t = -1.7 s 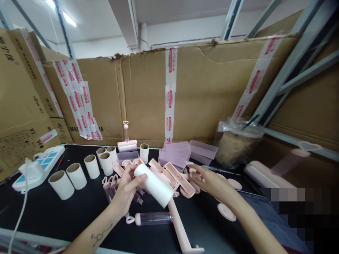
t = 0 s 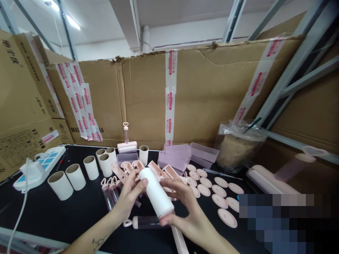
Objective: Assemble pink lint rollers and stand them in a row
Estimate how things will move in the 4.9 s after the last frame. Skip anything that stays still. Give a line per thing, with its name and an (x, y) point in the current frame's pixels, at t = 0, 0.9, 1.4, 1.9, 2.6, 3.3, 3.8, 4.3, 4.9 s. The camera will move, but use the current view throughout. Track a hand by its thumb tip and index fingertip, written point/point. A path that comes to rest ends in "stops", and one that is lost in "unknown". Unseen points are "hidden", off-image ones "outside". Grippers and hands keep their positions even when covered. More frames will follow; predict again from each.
white adhesive paper roll: (156, 193) (206, 177) (212, 187) (181, 191) (169, 192) (163, 186) (162, 187) (161, 186) (162, 189)
pink roller frame with purple handle: (177, 234) (177, 229) (179, 211) (170, 205) (166, 206) (162, 198) (162, 199) (160, 199) (161, 203)
round pink end cap: (144, 172) (183, 161) (179, 167) (158, 175) hidden hidden hidden hidden hidden
round pink end cap: (167, 214) (232, 198) (247, 207) (205, 207) (191, 202) hidden hidden hidden hidden
left hand: (147, 178)/(147, 173) (170, 247)/(167, 215) (173, 224)/(161, 169) (173, 220)/(153, 171) (153, 177)/(157, 174) (155, 177)/(150, 174) (156, 180)/(151, 177) (162, 187)/(149, 177) (162, 189)/(150, 178)
right hand: (161, 219)/(166, 184) (224, 188)/(200, 159) (247, 207)/(200, 166) (204, 211)/(169, 177) (191, 199)/(167, 179) (183, 186)/(184, 190) (181, 186)/(187, 191) (181, 184)/(185, 192) (181, 186)/(189, 194)

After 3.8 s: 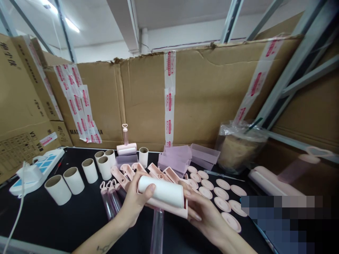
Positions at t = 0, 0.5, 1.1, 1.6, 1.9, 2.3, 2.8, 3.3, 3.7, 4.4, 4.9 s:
white adhesive paper roll: (162, 191) (161, 190) (162, 193) (161, 192) (159, 188) (158, 186) (169, 176) (167, 180) (169, 182) (170, 180) (174, 182)
pink roller frame with purple handle: (161, 205) (160, 205) (161, 209) (160, 208) (158, 203) (158, 201) (166, 188) (164, 194) (166, 195) (165, 192) (168, 194)
translucent purple roller cover: (173, 157) (173, 157) (173, 157) (173, 157) (173, 157) (173, 157) (173, 157) (173, 157) (174, 159) (171, 175) (176, 181)
left hand: (156, 183)/(150, 181) (162, 191)/(149, 180) (162, 193)/(150, 182) (160, 194)/(147, 179) (159, 191)/(146, 177) (157, 188)/(146, 175) (171, 206)/(171, 199) (171, 207)/(169, 205) (172, 207)/(167, 198) (169, 202)/(167, 190) (170, 203)/(168, 190)
right hand: (181, 190)/(188, 194) (181, 188)/(186, 195) (182, 190)/(190, 197) (181, 190)/(186, 199) (180, 185)/(183, 188) (182, 189)/(175, 179) (186, 180)/(183, 175) (160, 154)/(161, 151) (162, 151)/(160, 149) (189, 169)/(184, 157) (190, 185)/(186, 167)

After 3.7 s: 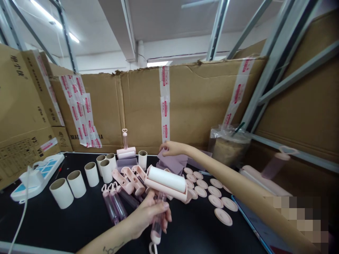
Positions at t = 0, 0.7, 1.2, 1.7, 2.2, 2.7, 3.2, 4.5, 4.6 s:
white adhesive paper roll: (167, 180) (168, 178) (171, 179) (171, 180) (172, 181) (156, 172) (160, 163) hidden hidden
pink roller frame with purple handle: (165, 190) (164, 188) (167, 190) (167, 191) (167, 191) (157, 181) (166, 171) (144, 149) (144, 149)
translucent purple roller cover: (171, 159) (169, 169) (173, 174) (172, 177) (173, 178) (155, 168) (157, 162) (148, 154) (148, 154)
left hand: (171, 201)/(166, 195) (168, 196)/(166, 188) (169, 197)/(167, 188) (168, 198)/(166, 189) (170, 204)/(164, 185) (159, 187)/(167, 188) (155, 186)/(160, 173) (170, 217)/(178, 212) (171, 217)/(178, 212)
right hand: (160, 154)/(158, 152) (184, 167)/(180, 157) (185, 181)/(181, 166) (185, 184)/(178, 169) (182, 187)/(177, 174) (173, 215)/(153, 214) (173, 184)/(170, 166) (143, 145)/(142, 142) unknown

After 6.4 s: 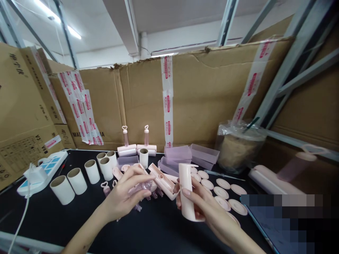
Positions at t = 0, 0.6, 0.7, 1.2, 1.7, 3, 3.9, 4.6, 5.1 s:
pink roller frame: (187, 192) (174, 193) (173, 190) (173, 194) (177, 200) (176, 208) (171, 225) (169, 228) (169, 228)
purple handle with heart loop: (139, 188) (153, 191) (155, 193) (153, 197) (155, 201) (157, 208) (155, 221) (146, 217) (146, 217)
white adhesive paper roll: (144, 158) (144, 158) (144, 158) (144, 158) (144, 158) (144, 158) (144, 158) (143, 158) (155, 183)
left hand: (145, 191)/(153, 177) (157, 199)/(161, 187) (158, 198)/(162, 186) (159, 202)/(160, 193) (160, 206)/(161, 200) (162, 217)/(160, 187) (163, 230)/(164, 218) (157, 198)/(159, 196) (155, 193)/(151, 173)
right hand: (182, 185)/(177, 183) (176, 190)/(165, 183) (173, 191)/(165, 181) (169, 202)/(167, 186) (169, 211)/(169, 201) (172, 207)/(169, 196) (171, 217)/(176, 221) (140, 152)/(140, 148) (161, 188)/(157, 164)

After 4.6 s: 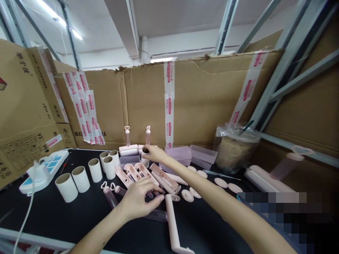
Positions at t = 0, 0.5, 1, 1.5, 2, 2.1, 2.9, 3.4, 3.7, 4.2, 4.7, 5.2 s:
white adhesive paper roll: (145, 157) (159, 180) (156, 181) (160, 187) (160, 188) (159, 188) (159, 193) (160, 203) (153, 187) (151, 179) (152, 172) (155, 174)
round pink end cap: (187, 195) (187, 194) (187, 193) (171, 175) (169, 176) (168, 176) (164, 176) (155, 178) (143, 168) (136, 168) stops
round pink end cap: hidden hidden hidden hidden hidden hidden hidden hidden (197, 191) (191, 178) (171, 169) (173, 172)
left hand: (161, 195)/(163, 193) (159, 190)/(154, 171) (159, 189)/(153, 174) (163, 196)/(159, 180) (164, 196)/(159, 181) (164, 196)/(160, 181) (163, 198)/(160, 185) (160, 195)/(159, 180) (149, 176)/(145, 168) (144, 170)/(141, 162) (145, 171)/(140, 166) (147, 173)/(142, 170)
right hand: (142, 151)/(142, 148) (166, 184)/(161, 162) (191, 199)/(184, 193) (176, 177)/(175, 172) (172, 180)/(168, 174) (173, 181)/(168, 174) (169, 186)/(165, 179) (181, 174)/(179, 173) (196, 191)/(199, 186) (189, 177)/(184, 171) (176, 173)/(174, 166) (176, 178)/(173, 172)

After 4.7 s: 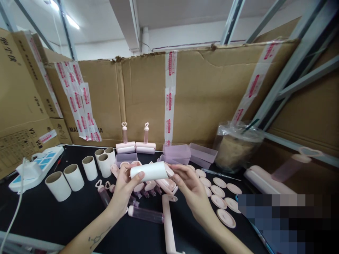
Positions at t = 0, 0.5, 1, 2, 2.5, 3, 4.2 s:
pink roller frame: (168, 224) (168, 224) (168, 224) (168, 224) (169, 224) (158, 186) (158, 190)
purple handle with heart loop: (147, 214) (147, 214) (147, 214) (147, 214) (158, 219) (148, 214) (146, 216)
white adhesive paper roll: (149, 172) (152, 175) (152, 179) (157, 176) (180, 163) (176, 165) (161, 175)
round pink end cap: (132, 168) (134, 167) (135, 167) (137, 169) (158, 156) (154, 159) (141, 172)
round pink end cap: (169, 170) (171, 173) (167, 189) (179, 182) (203, 170) (198, 171) (181, 177)
left hand: (141, 171)/(136, 166) (143, 173)/(138, 170) (142, 172)/(138, 159) (149, 182)/(137, 163) (153, 226)/(161, 217) (161, 203)/(137, 164) (152, 183)/(147, 165)
right hand: (174, 174)/(173, 167) (174, 179)/(171, 172) (166, 191)/(166, 175) (177, 182)/(170, 168) (199, 165)/(194, 162) (194, 165)/(185, 163) (178, 172)/(169, 163)

